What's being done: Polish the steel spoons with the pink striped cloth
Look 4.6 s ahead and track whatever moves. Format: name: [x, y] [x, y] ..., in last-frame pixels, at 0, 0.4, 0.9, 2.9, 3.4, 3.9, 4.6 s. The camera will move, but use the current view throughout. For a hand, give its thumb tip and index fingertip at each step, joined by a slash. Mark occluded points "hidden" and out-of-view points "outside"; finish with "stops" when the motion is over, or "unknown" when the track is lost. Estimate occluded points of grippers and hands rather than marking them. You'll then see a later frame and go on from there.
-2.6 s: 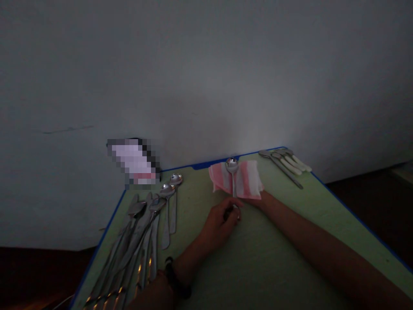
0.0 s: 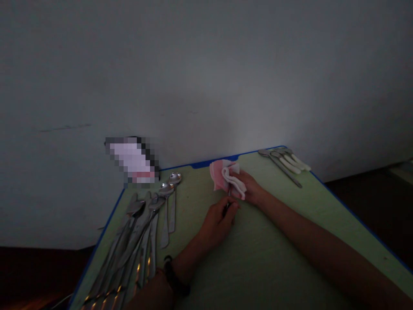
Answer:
pink and white striped cloth: [226, 177] [227, 178] [225, 180] [240, 174] [241, 172] [233, 166] [192, 158]
round-bowled steel spoon: [229, 194] [229, 197] [227, 198] [231, 186] [230, 184] [218, 172] [161, 166]
left hand: [238, 204]/[238, 211] [239, 206]/[239, 213] [235, 204]/[238, 208] [234, 204]/[239, 200] [223, 193]/[226, 192] [209, 184]/[214, 182] [149, 174]/[160, 184]
right hand: [230, 172]/[227, 172] [232, 167]/[227, 171] [228, 174]/[227, 176] [242, 163]/[229, 166] [245, 162]/[236, 162] [233, 153]/[225, 152] [201, 146]/[192, 147]

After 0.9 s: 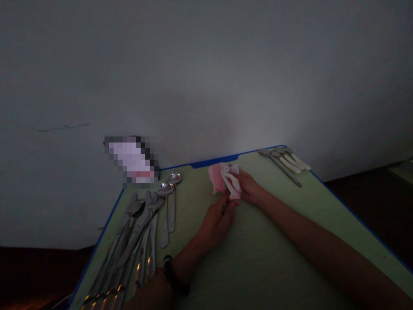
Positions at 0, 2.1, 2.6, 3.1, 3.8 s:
pink and white striped cloth: [225, 180] [239, 174] [241, 172] [232, 165] [191, 158]
round-bowled steel spoon: [227, 197] [230, 186] [230, 184] [217, 172] [161, 165]
left hand: [234, 203]/[238, 207] [233, 204]/[239, 200] [223, 193]/[226, 191] [209, 184]/[213, 182] [148, 174]/[159, 184]
right hand: [228, 173]/[227, 175] [242, 163]/[229, 166] [245, 162]/[236, 162] [232, 153]/[224, 152] [201, 146]/[192, 146]

